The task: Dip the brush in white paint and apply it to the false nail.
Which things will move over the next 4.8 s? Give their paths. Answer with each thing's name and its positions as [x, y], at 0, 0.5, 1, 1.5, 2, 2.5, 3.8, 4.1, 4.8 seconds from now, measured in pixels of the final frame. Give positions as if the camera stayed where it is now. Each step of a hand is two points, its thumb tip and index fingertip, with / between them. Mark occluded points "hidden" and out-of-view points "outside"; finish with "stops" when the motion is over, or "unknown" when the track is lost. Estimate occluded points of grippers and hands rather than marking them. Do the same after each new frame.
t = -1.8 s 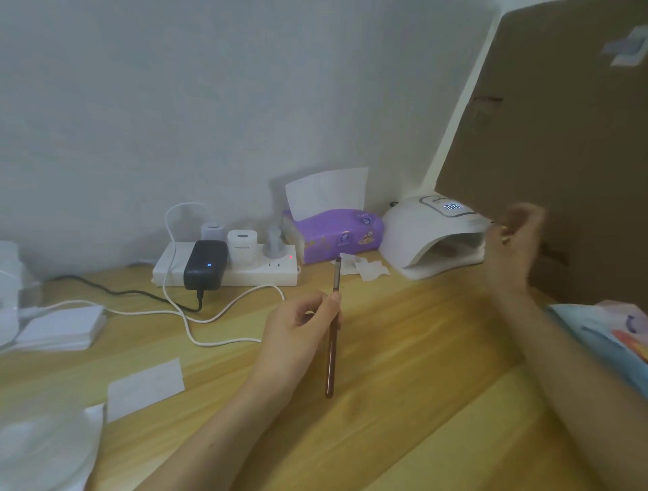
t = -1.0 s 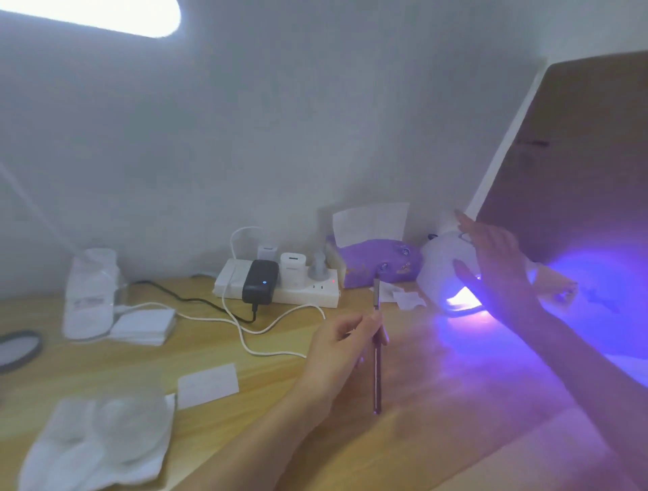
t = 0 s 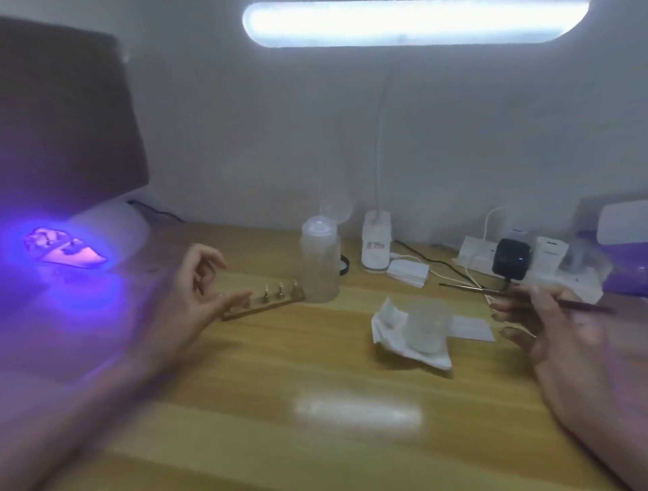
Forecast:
brown-handled nail brush: [526, 298] [530, 306] [529, 307] [523, 307] [521, 308] [523, 309] [493, 293] [496, 295] [484, 294]
wooden holder with false nails: [258, 305] [255, 334] [448, 428] [451, 430] [431, 412] stops
large pink dotted false nail on metal peg: hidden [215, 323] [395, 392] [398, 394] [380, 386] [381, 388] [413, 295] [409, 300] [415, 310]
pink dotted false nail on metal peg: hidden [237, 321] [424, 402] [426, 404] [407, 392] stops
left hand: [251, 295]/[228, 270] [224, 353]/[219, 330] [403, 422]/[395, 395] [404, 414]/[401, 390] [390, 415]/[383, 390] [395, 399]/[386, 399] [415, 298]/[407, 298] [416, 305]/[405, 305] [412, 314]/[402, 316]
right hand: [536, 288]/[521, 291] [529, 295]/[535, 303] [527, 294]/[538, 305] [523, 294]/[532, 305] [523, 296]/[530, 306] [522, 292]/[539, 312] [491, 269]/[507, 293] [503, 272]/[512, 297] [497, 274]/[501, 296]

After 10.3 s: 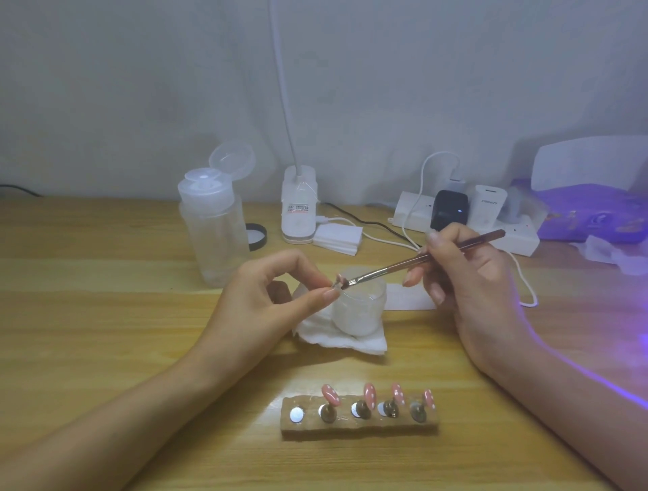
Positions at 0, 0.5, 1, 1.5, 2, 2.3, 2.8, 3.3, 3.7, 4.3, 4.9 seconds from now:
brown-handled nail brush: [424, 258] [431, 253] [427, 258] [423, 257] [416, 257] [420, 258] [423, 258] [429, 255] [427, 259] [470, 254] [442, 251]
right hand: [427, 225]/[436, 255] [443, 219]/[442, 251] [439, 225]/[440, 250] [433, 226]/[435, 252] [430, 223]/[434, 254] [431, 222]/[436, 253] [437, 227]/[439, 252] [443, 224]/[442, 249] [430, 230]/[443, 257] [466, 237]/[463, 231] [455, 219]/[458, 245]

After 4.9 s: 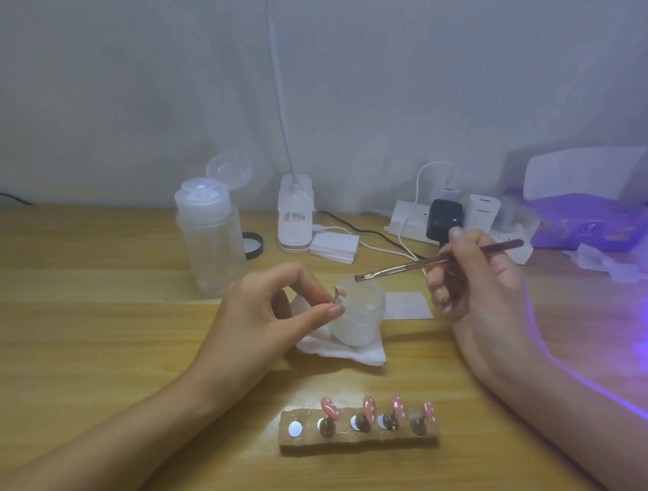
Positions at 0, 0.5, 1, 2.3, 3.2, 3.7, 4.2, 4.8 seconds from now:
brown-handled nail brush: [439, 260] [431, 272] [431, 265] [421, 268] [431, 267] [439, 267] [468, 264] [485, 265]
large pink dotted false nail on metal peg: [339, 294] [340, 293] [339, 293] [341, 296] [341, 296] [342, 296] [340, 298] [290, 228]
left hand: [345, 308]/[323, 316] [349, 310]/[323, 313] [344, 306]/[323, 312] [342, 304]/[325, 311] [344, 311]/[326, 316] [343, 308]/[323, 315] [341, 308]/[324, 317] [303, 240]/[298, 241]
right hand: [452, 229]/[455, 254] [437, 239]/[446, 271] [441, 234]/[448, 267] [445, 232]/[435, 263] [443, 233]/[447, 262] [448, 233]/[452, 263] [475, 244]/[475, 247] [499, 249]/[493, 242]

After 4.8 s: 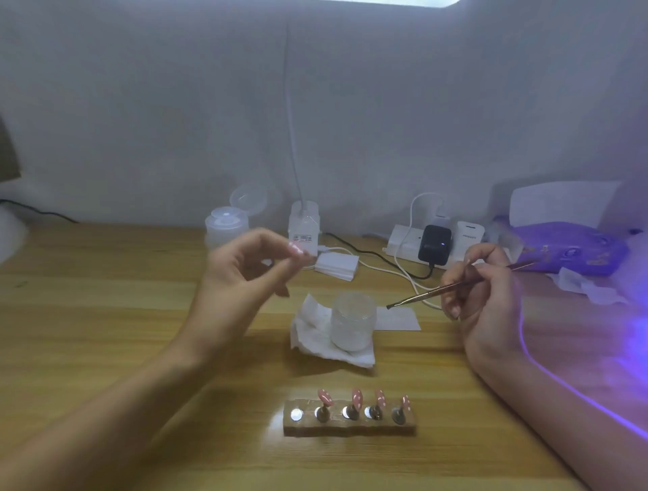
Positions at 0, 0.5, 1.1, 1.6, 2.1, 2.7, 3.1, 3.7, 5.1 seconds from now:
brown-handled nail brush: [462, 283] [450, 284] [451, 283] [445, 286] [438, 285] [433, 284] [433, 274] [413, 276] [411, 283]
large pink dotted false nail on metal peg: [297, 250] [298, 405] [301, 398] [302, 387] stops
pink dotted false nail on metal peg: [324, 400] [324, 400] [324, 400] [324, 400] [328, 391] [341, 411] [326, 269] [332, 296] [337, 306]
left hand: [307, 260]/[303, 260] [305, 419]/[304, 406] [311, 418]/[311, 400] [313, 394]/[304, 394] [326, 406]/[330, 396] [345, 411]/[335, 409] [337, 278]/[326, 275] [337, 300]/[330, 298] [333, 311]/[323, 314]
right hand: [473, 271]/[468, 265] [460, 268]/[455, 266] [456, 265]/[459, 280] [451, 264]/[448, 286] [443, 253]/[445, 281] [442, 253]/[439, 280] [452, 240]/[436, 264] [409, 253]/[414, 275] [418, 261]/[420, 280]

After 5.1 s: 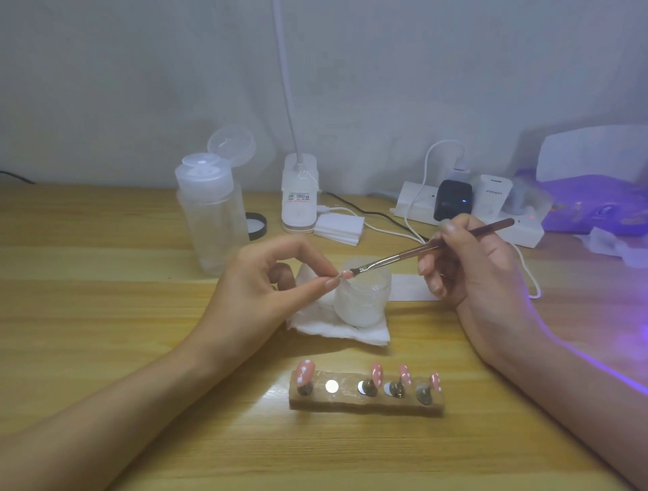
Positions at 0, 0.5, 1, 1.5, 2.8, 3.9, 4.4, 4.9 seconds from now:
brown-handled nail brush: [432, 246] [425, 246] [435, 244] [437, 243] [481, 235] [429, 245] [435, 243] [446, 243]
right hand: [442, 219]/[444, 242] [439, 215]/[439, 241] [447, 214]/[447, 240] [450, 214]/[453, 239] [487, 230]/[482, 217] [442, 210]/[443, 240] [446, 209]/[448, 239] [456, 209]/[456, 236]

